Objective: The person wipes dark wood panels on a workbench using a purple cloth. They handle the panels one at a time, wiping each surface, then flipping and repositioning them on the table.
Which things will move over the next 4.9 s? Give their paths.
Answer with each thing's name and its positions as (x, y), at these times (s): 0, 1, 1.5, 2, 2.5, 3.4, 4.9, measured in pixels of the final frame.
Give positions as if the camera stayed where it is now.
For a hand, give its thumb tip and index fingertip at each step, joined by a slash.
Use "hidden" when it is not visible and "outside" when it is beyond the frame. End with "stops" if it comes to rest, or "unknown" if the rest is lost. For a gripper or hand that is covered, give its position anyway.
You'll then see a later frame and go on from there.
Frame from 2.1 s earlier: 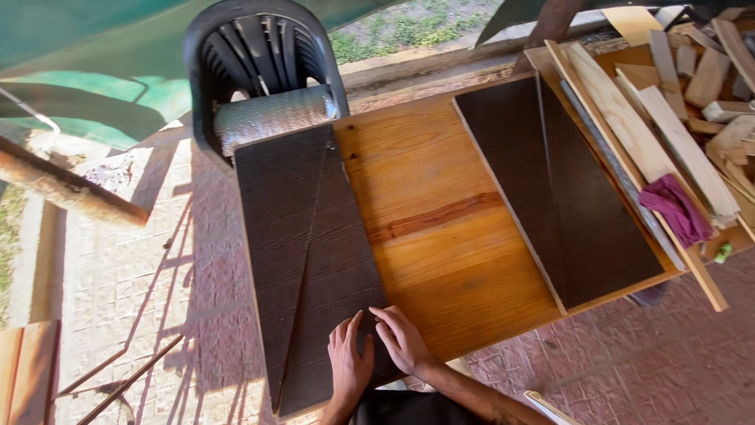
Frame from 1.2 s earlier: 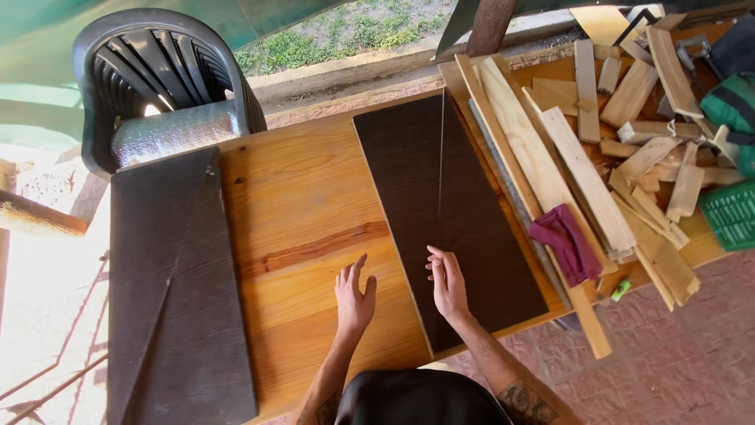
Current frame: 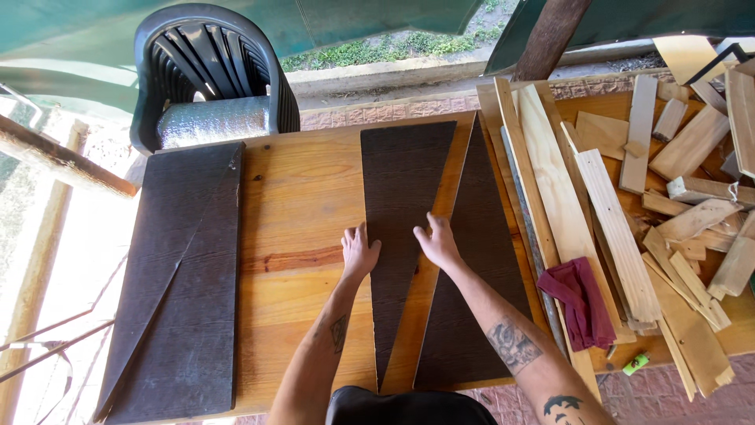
dark tapered wood panel: (401, 213) (387, 186) (355, 244) (291, 316) (161, 313) (147, 234) (152, 229)
left hand: (380, 243)/(366, 224) (346, 195)/(349, 203) (301, 259)/(310, 265) (235, 358)/(239, 339) (108, 359)/(111, 340) (101, 233)/(106, 223) (119, 237)/(121, 224)
right hand: (413, 226)/(429, 213) (400, 214)/(405, 220) (384, 257)/(385, 260) (327, 326)/(328, 323) (184, 318)/(210, 286) (159, 208)/(191, 204) (144, 213)/(187, 207)

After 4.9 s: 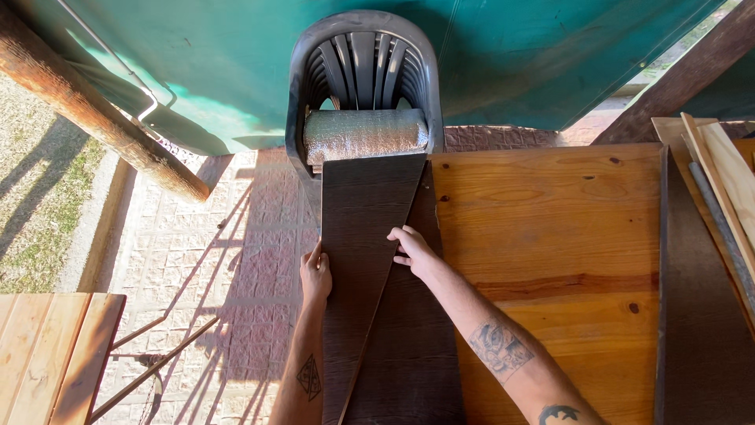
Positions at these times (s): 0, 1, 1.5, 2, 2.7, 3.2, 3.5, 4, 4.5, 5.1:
dark triangular wood panel: (705, 342) (705, 342) (705, 342) (705, 342) (705, 342) (705, 342) (702, 332) (683, 332) (724, 316) (744, 347)
left hand: (325, 255)/(321, 240) (326, 254)/(320, 238) (391, 341)/(384, 315) (445, 400)/(440, 372) (644, 386)/(639, 356) (711, 365)/(701, 339) (686, 334)/(657, 304) (675, 319)/(656, 296) (687, 295)/(675, 278) (712, 326)/(695, 295)
right hand: (386, 235)/(403, 228) (386, 236)/(398, 234) (424, 310)/(415, 295) (481, 377)/(462, 364) (720, 374)/(681, 360) outside (753, 328)/outside (726, 309)/(728, 310) outside outside

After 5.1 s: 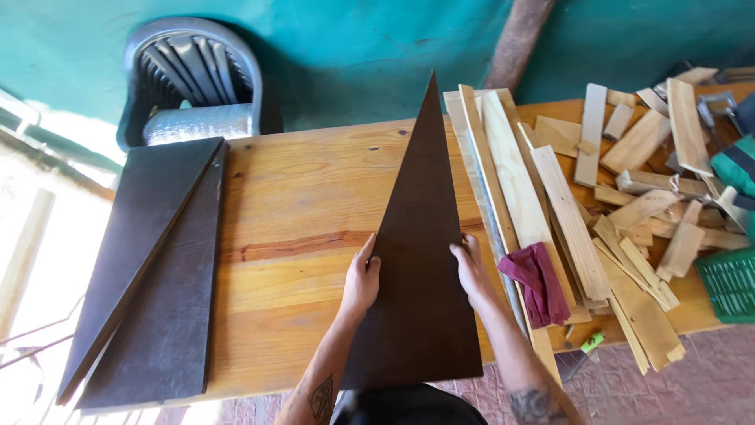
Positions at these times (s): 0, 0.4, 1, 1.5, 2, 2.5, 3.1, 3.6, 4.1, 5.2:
dark triangular wood panel: (418, 277) (384, 297) (235, 316) (167, 324) (169, 319) (170, 318) (172, 319) (177, 319) (179, 318) (154, 321)
left hand: (375, 258)/(372, 234) (337, 278)/(333, 256) (183, 302)/(184, 281) (125, 304)/(131, 283) (136, 300)/(136, 279) (135, 298)/(132, 276) (141, 301)/(139, 277) (147, 303)/(139, 274) (120, 270)/(101, 259) (121, 283)/(112, 266)
right hand: (452, 242)/(458, 234) (407, 258)/(414, 248) (265, 277)/(278, 267) (203, 280)/(218, 268) (208, 277)/(220, 265) (209, 276)/(220, 264) (209, 279)/(225, 273) (224, 270)/(234, 272) (201, 277)/(233, 268) (166, 317)/(199, 305)

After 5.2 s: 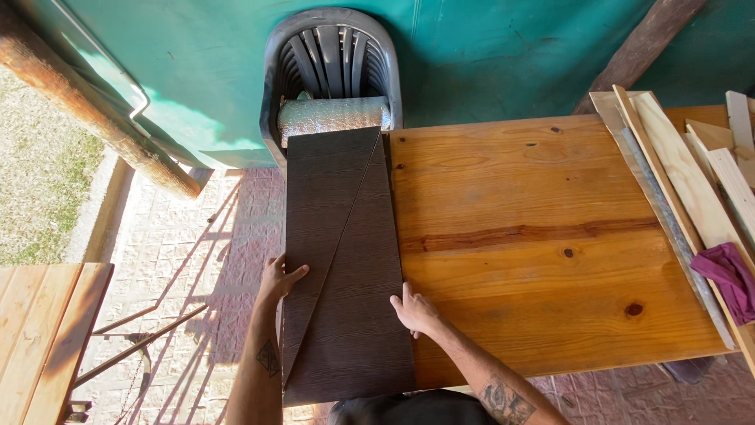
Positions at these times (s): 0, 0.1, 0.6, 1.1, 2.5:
left hand: (311, 268)/(289, 252) (311, 268)/(288, 249) (292, 230)/(284, 227) (302, 237)/(287, 221) (324, 296)/(289, 265)
right hand: (385, 302)/(400, 293) (388, 299)/(401, 290) (390, 289)/(405, 274) (393, 280)/(405, 268) (400, 313)/(408, 300)

